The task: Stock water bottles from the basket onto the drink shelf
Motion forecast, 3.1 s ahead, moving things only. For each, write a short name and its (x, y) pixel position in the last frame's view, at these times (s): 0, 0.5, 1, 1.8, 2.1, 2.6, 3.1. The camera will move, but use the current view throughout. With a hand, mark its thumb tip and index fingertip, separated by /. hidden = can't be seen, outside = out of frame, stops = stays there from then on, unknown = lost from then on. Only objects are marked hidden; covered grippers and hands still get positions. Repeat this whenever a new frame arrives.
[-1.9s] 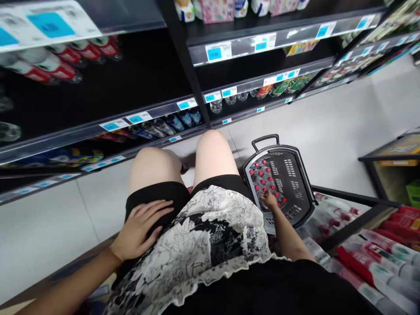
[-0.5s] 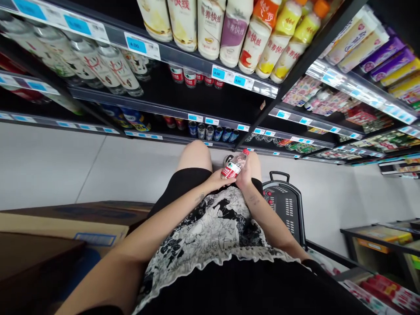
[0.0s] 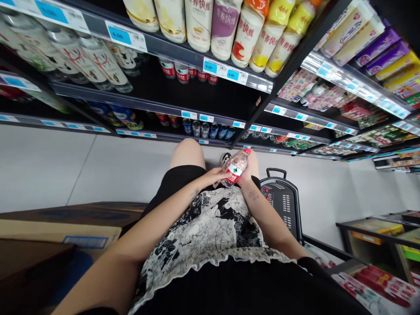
red-capped clear water bottle: (236, 167) (227, 169) (225, 168) stops
left hand: (233, 174)/(228, 175) (228, 183)/(226, 179) (226, 182)/(225, 179) (225, 186)/(224, 179) (225, 186)/(224, 179) (226, 182)/(225, 176) (225, 187)/(226, 176)
right hand: (246, 155)/(233, 159) (233, 155)/(224, 159) (229, 155)/(221, 158) (228, 156)/(220, 161) (228, 155)/(220, 161) (230, 156)/(222, 159) (231, 154)/(222, 157)

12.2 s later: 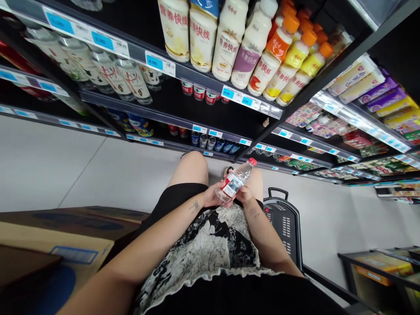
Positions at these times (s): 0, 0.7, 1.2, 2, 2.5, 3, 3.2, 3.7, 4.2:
right hand: (239, 188)/(228, 177) (236, 186)/(230, 177) (236, 186)/(231, 175) (238, 185)/(232, 178) (237, 179)/(233, 174) (254, 170)/(236, 173) (252, 169)/(238, 172) (253, 169)/(240, 173) (251, 168)/(236, 173)

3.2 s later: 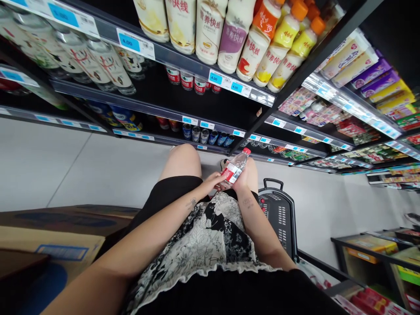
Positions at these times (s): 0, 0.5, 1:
left hand: (227, 176)/(223, 179) (230, 188)/(227, 182) (231, 191)/(231, 183)

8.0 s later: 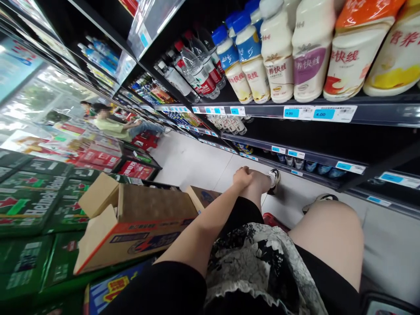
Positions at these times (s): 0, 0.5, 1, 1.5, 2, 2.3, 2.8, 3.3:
red-capped clear water bottle: hidden hidden outside (257, 207) (278, 212) (277, 213) (281, 214) (284, 215)
left hand: (252, 173)/(249, 168) (257, 175)/(254, 170) (252, 180)/(258, 174) (251, 193)/(264, 207) (266, 217)/(280, 215) (265, 227)/(277, 218) (272, 236)/(285, 217) (275, 238)/(289, 217)

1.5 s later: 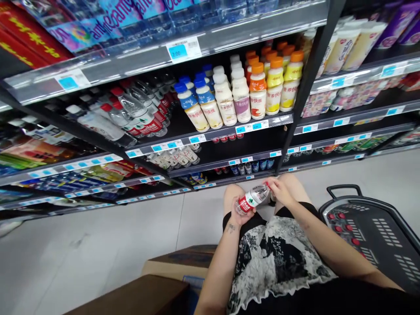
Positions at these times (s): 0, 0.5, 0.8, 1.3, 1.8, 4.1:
red-capped clear water bottle: (253, 199) (264, 195) (265, 195) (267, 196) (268, 196) (267, 202)
left hand: (241, 195)/(254, 200) (261, 203)/(266, 198) (264, 209)/(266, 201) (272, 213)/(269, 197) (274, 213)/(271, 197) (266, 198)/(270, 203)

